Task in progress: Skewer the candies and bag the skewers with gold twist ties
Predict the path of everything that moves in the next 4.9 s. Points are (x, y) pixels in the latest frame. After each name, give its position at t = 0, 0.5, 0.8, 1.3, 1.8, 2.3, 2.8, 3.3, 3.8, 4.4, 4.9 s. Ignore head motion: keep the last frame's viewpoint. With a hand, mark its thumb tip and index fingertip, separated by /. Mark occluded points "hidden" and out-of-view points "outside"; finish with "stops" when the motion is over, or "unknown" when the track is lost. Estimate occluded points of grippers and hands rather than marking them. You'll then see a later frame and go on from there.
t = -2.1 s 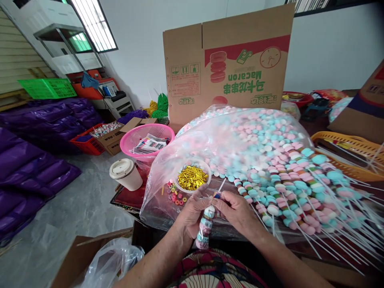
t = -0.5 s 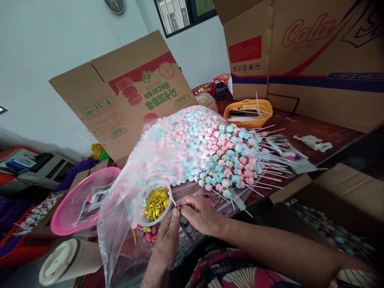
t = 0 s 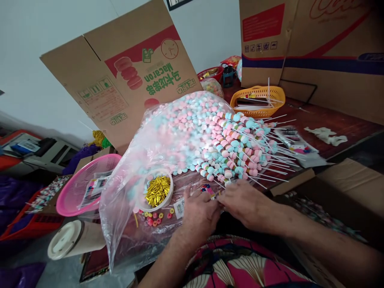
pastel candy skewer: hidden hidden hidden (206, 177) (208, 172) (198, 180) (204, 195) (194, 191) (176, 203) (169, 204) (174, 217)
clear printed candy bag: (201, 194) (204, 195) (193, 196) (195, 204) (183, 198) (175, 201) (183, 206) (185, 188) (170, 196) (162, 196) (177, 215)
left hand: (217, 207)/(216, 208) (198, 190)/(200, 192) (189, 195)/(195, 189) (198, 208)/(201, 209) (180, 207)/(186, 208) (167, 211)/(174, 205) (172, 207)/(174, 218) (150, 194)/(148, 179) (174, 190)/(188, 198) (167, 190)/(177, 203) (176, 226)/(176, 210)
right hand: (226, 198)/(224, 197) (308, 195)/(296, 193) (196, 193)/(194, 194) (202, 200)/(206, 207) (211, 177)/(217, 178) (225, 175)/(219, 177) (228, 184)/(221, 188) (213, 199)/(224, 210) (184, 208)/(200, 220) (186, 213)/(196, 225) (189, 209)/(200, 218)

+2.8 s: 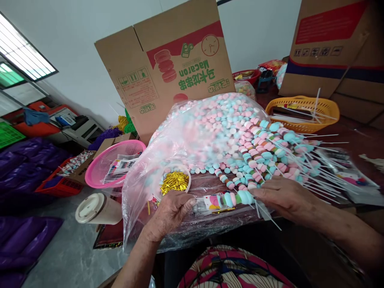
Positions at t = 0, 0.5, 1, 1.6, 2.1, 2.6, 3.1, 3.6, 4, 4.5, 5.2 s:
pastel candy skewer: (231, 199) (220, 192) (201, 200) (191, 199) (194, 212) (182, 232) (162, 268) (144, 250) (144, 261) (160, 235) (193, 243)
clear printed candy bag: (205, 205) (209, 187) (193, 191) (183, 189) (196, 212) (184, 231) (164, 266) (147, 249) (148, 261) (163, 236) (194, 244)
gold twist tie: hidden hidden hidden hidden hidden hidden hidden hidden (168, 187) (169, 206) (195, 209)
left hand: (194, 203)/(193, 213) (177, 185)/(172, 169) (199, 186)/(211, 197) (189, 184)/(197, 199) (192, 222)/(194, 206) unknown
right hand: (260, 195)/(249, 196) (238, 205)/(248, 221) (206, 207)/(220, 224) (205, 212)/(213, 227) (210, 210)/(220, 222) (189, 220)/(192, 223) (186, 237)/(187, 237) (168, 202)/(173, 206) (168, 190)/(169, 190) (173, 210)/(167, 204) (198, 208)/(183, 193)

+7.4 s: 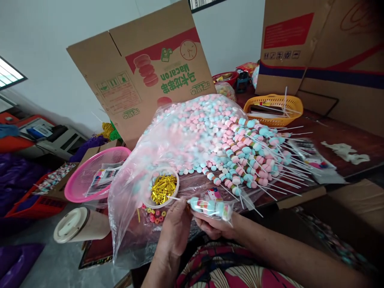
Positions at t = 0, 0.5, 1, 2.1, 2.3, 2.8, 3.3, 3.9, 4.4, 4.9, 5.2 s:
pastel candy skewer: (215, 178) (215, 178) (215, 178) (215, 178) (216, 179) (225, 175) (210, 188) (219, 190) (214, 192) (210, 193) (207, 194)
clear printed candy bag: (200, 208) (200, 208) (208, 197) (197, 208) (190, 205) (171, 197) (177, 199) (187, 203) (193, 201) (198, 199) (198, 197)
left hand: (184, 196)/(193, 196) (227, 211)/(227, 222) (202, 194)/(203, 193) (197, 217)/(197, 226) (182, 212)/(186, 214) (163, 210)/(169, 206) (164, 207)/(169, 205) (175, 204)/(175, 217) (185, 198)/(180, 208) (210, 211)/(215, 188) (210, 210)/(217, 185)

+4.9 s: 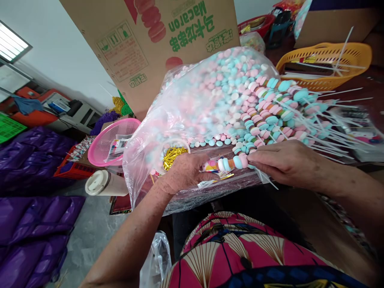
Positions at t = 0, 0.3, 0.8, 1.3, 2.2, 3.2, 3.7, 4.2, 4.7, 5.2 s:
pastel candy skewer: (221, 163) (218, 164) (214, 169) (207, 164) (193, 154) (177, 151) (180, 152) (178, 148) (174, 154) (173, 156)
clear printed candy bag: (209, 166) (209, 164) (213, 169) (206, 163) (188, 148) (168, 149) (172, 152) (171, 147) (167, 154) (167, 155)
left hand: (222, 178)/(229, 156) (221, 177)/(232, 153) (218, 185)/(224, 164) (221, 181)/(223, 162) (192, 128)/(198, 137) (154, 126)/(159, 135) (155, 132)/(164, 138) (170, 138)/(185, 147) (150, 134)/(150, 139) (142, 134)/(155, 134)

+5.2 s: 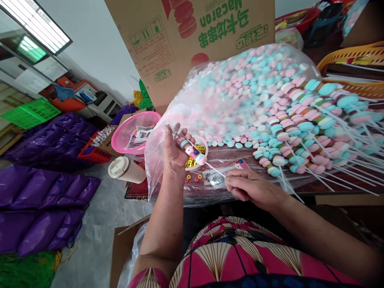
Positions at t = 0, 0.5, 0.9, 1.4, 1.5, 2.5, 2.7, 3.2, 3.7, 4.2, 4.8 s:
pastel candy skewer: (192, 150) (194, 152) (194, 155) (204, 148) (203, 151) (216, 180) (217, 184) (213, 187) (204, 197) (189, 208) (175, 201)
clear printed candy bag: (190, 148) (191, 150) (191, 154) (201, 144) (200, 148) (217, 180) (217, 184) (213, 187) (203, 199) (188, 209) (175, 201)
left hand: (167, 125)/(179, 126) (182, 131)/(188, 138) (180, 134)/(189, 141) (198, 140)/(209, 148) (204, 139)/(214, 151) (222, 187)/(215, 183) (225, 180)/(221, 187) (228, 193)/(226, 195) (217, 183)/(218, 191) (209, 203)/(206, 209) (183, 193)/(188, 193)
right hand: (225, 179)/(234, 191) (229, 175)/(238, 186) (232, 171)/(240, 182) (227, 167)/(235, 178) (224, 168)/(232, 179) (234, 174)/(248, 184) (230, 168)/(239, 178) (220, 180)/(226, 189) (214, 168)/(221, 178) (208, 194)/(206, 194) (188, 163)/(194, 168)

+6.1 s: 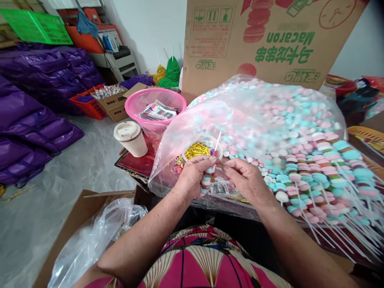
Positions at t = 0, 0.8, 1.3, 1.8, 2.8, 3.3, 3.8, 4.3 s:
pastel candy skewer: (208, 176) (209, 188) (211, 191) (219, 183) (236, 202) (246, 199) (301, 149) (255, 210)
clear printed candy bag: (207, 178) (208, 189) (210, 193) (219, 184) (235, 203) (246, 200) (303, 148) (255, 212)
gold twist tie: (219, 162) (219, 171) (223, 171) (226, 173) (252, 177) (256, 172) (285, 168) (261, 172)
left hand: (217, 160)/(213, 166) (219, 172)/(219, 182) (223, 169)/(221, 181) (227, 169)/(220, 185) (258, 173)/(248, 180) (267, 173)/(257, 173) (271, 127)/(285, 156) (265, 175)/(260, 176)
right hand: (224, 167)/(225, 171) (221, 173)/(216, 150) (226, 176)/(220, 154) (224, 174)/(219, 175) (247, 178)/(249, 191) (260, 178)/(251, 177) (283, 174)/(284, 184) (266, 184)/(259, 187)

